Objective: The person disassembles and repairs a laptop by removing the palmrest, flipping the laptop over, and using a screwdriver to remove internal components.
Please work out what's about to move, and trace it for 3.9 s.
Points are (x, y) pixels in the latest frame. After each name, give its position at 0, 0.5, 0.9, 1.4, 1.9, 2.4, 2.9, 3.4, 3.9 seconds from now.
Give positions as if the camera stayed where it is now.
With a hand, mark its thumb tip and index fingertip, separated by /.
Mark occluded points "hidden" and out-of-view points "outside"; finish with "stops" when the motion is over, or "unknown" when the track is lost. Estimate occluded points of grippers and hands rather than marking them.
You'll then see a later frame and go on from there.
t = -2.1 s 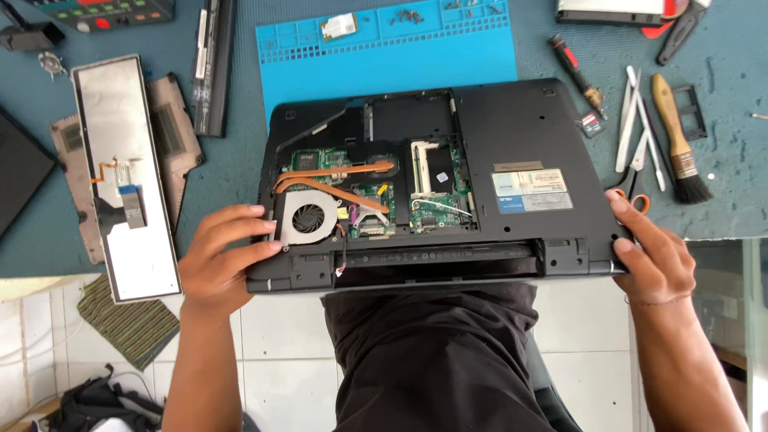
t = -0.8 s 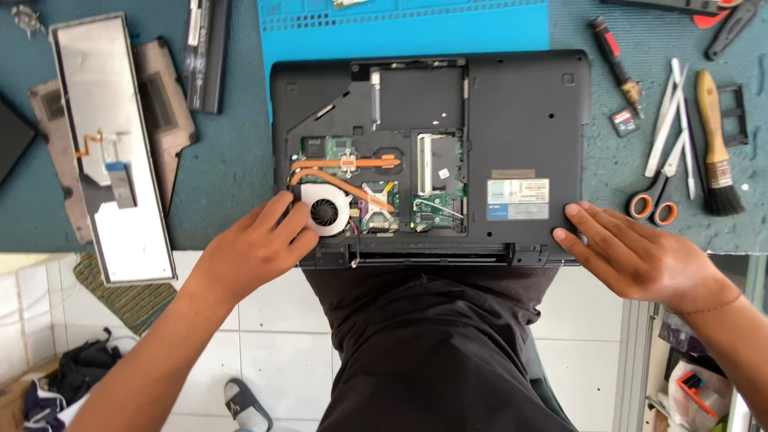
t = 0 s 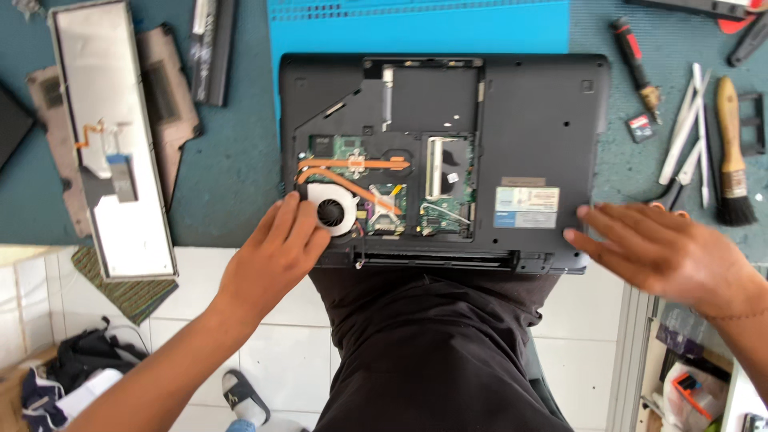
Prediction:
black and red screwdriver: (635, 66) (638, 64) (619, 40) (416, 118) (405, 152) (413, 156) (421, 157) stops
left hand: (299, 221)/(309, 232) (296, 212)/(323, 211) (378, 197)/(378, 185) (411, 206)/(396, 192) (386, 230)/(377, 224) (385, 218)/(374, 213) (384, 206)/(375, 199) (377, 201)/(380, 198) (383, 206)/(383, 201)
right hand: (609, 240)/(574, 234) (636, 85)/(654, 69) (620, 64)/(621, 62) (429, 143)/(416, 144) (423, 178)/(403, 180) (423, 181)/(411, 175) (430, 184)/(416, 171) (425, 187)/(414, 164) (422, 190)/(411, 162)

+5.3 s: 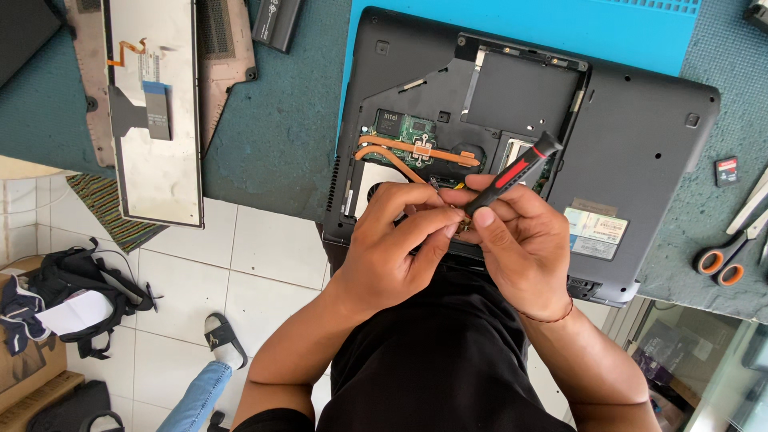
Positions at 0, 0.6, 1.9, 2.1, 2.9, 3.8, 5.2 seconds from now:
black and red screwdriver: (509, 180) (511, 193) (519, 237) (500, 201) (366, 123) (353, 149) (397, 137)
left hand: (451, 218)/(460, 216) (446, 223)/(455, 221) (404, 230)/(415, 222) (390, 229)/(399, 221) (359, 197)/(328, 147) (367, 199)/(333, 145) (367, 198)/(331, 145)
right hand: (483, 209)/(475, 178) (478, 219)/(474, 189) (470, 240)/(506, 223) (450, 223)/(490, 198) (354, 141)/(362, 113) (339, 156)/(344, 137) (381, 144)/(399, 129)

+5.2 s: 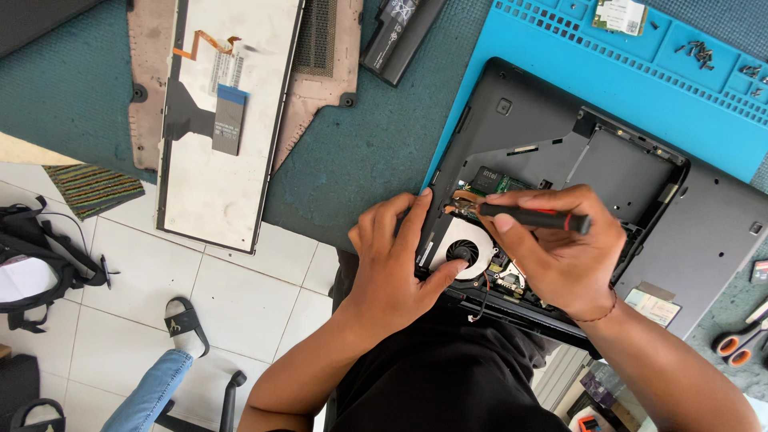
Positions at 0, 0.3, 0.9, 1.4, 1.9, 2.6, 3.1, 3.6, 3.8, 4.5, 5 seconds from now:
black and red screwdriver: (523, 216) (543, 213) (563, 244) (584, 263) (578, 282) (592, 300) (607, 306) (597, 308) (591, 305) (611, 294) (618, 323)
left hand: (463, 263)/(427, 196) (463, 261)/(428, 195) (468, 257)/(460, 221) (500, 280)/(498, 276) (523, 307)/(523, 302) (525, 339)/(523, 325) (526, 324)/(520, 310) (513, 305)/(528, 308) (516, 306)/(525, 306) (518, 329)/(512, 311) (536, 345)/(517, 326)
right hand: (500, 217)/(529, 209) (518, 215)/(546, 206) (546, 247)/(563, 234) (570, 266)/(579, 252) (560, 288)/(569, 271) (570, 309)/(581, 287) (598, 316)/(610, 295) (581, 313)/(597, 299) (576, 309)/(590, 296) (590, 306)/(605, 280) (601, 330)/(617, 306)

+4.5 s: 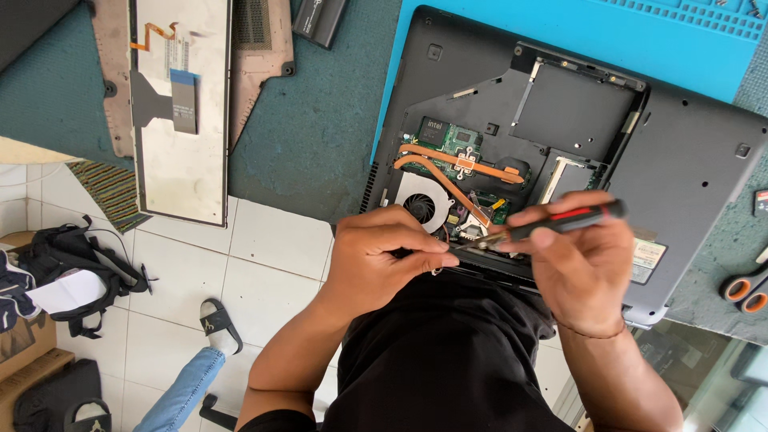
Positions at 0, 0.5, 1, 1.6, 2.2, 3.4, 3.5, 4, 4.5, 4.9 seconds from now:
black and red screwdriver: (552, 223) (555, 249) (558, 228) (555, 250) (527, 242) (414, 160) (415, 159) (408, 166) (388, 166) (391, 171)
left hand: (456, 264)/(448, 248) (471, 277)/(445, 257) (459, 257)/(457, 244) (461, 249)/(452, 243) (445, 246)/(439, 248) (411, 205)/(374, 151) (411, 205)/(374, 151) (412, 208)/(372, 151) (411, 209)/(374, 153) (406, 206)/(373, 152)
right hand: (532, 238)/(546, 210) (536, 256)/(556, 233) (547, 236)/(560, 211) (529, 252)/(560, 238) (494, 241)/(529, 228) (408, 168)/(406, 138) (409, 169)/(407, 135) (393, 172)/(390, 147) (390, 183)/(391, 171) (396, 190)/(399, 182)

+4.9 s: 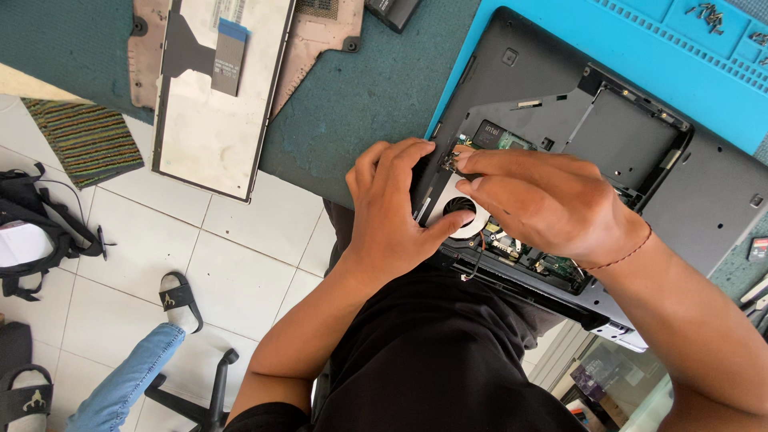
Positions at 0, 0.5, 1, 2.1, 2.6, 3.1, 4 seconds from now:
black and red screwdriver: (466, 172) (501, 166) (501, 163) (447, 165) (451, 163) stops
left hand: (466, 209)/(431, 148) (450, 180)/(428, 146) (454, 184)/(427, 147) (443, 182)/(425, 149) (447, 183)/(424, 150) stops
right hand: (466, 192)/(474, 185) (478, 168)/(507, 151) (480, 170)/(512, 151) (471, 173)/(454, 168) (501, 143)/(486, 177) (450, 166)/(519, 182) (518, 154)/(521, 187)

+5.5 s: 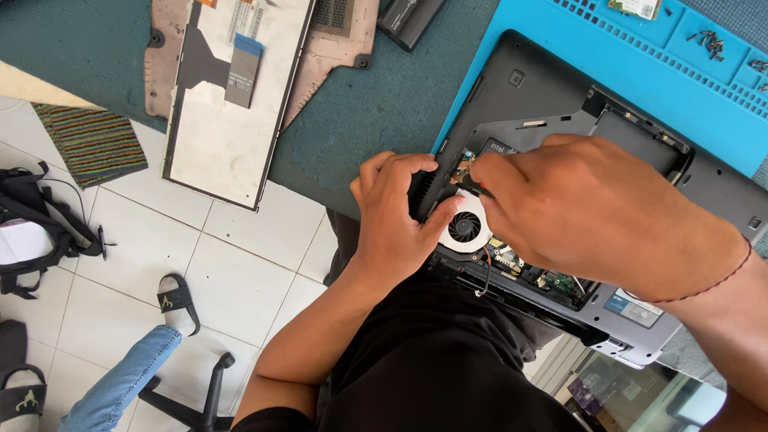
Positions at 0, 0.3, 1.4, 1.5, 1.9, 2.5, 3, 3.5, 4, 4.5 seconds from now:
black and red screwdriver: (473, 184) (484, 184) hidden hidden hidden (462, 181) (514, 165) (491, 173) hidden hidden
right hand: (494, 189)/(515, 194) (483, 199)/(511, 182) (489, 180)/(483, 188) (490, 184)/(464, 177) (497, 185)/(499, 196) (504, 186)/(520, 201) (509, 176)/(543, 166) (487, 184)/(512, 171) (492, 194)/(460, 174) (497, 193)/(481, 184)

